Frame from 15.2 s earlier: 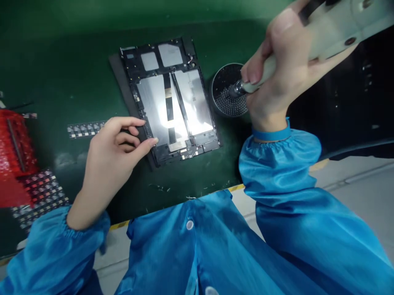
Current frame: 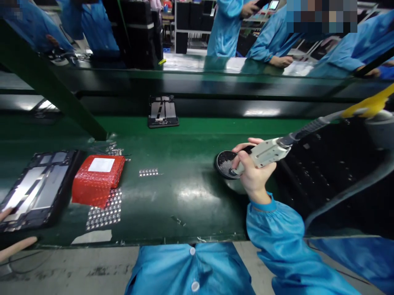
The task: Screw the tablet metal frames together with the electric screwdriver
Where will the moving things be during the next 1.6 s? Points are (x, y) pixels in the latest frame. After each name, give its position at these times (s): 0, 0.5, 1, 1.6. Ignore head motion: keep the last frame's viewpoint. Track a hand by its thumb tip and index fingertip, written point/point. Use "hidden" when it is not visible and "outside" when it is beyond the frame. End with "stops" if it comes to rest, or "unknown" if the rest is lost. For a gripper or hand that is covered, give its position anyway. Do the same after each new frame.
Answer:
pale grey electric screwdriver: (265, 153) (276, 145) (272, 145) (266, 150)
black tablet frame with silver panels: hidden (21, 185) (129, 164) (201, 169)
right hand: (245, 151)/(242, 138) (253, 145)/(256, 134) (251, 143)/(257, 136) (250, 144)/(255, 138)

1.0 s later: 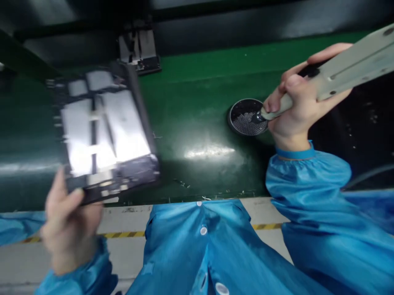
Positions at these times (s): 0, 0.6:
pale grey electric screwdriver: (339, 72) (320, 86)
black tablet frame with silver panels: (102, 133) (206, 129)
left hand: (116, 176)/(103, 151) (151, 138)/(142, 123)

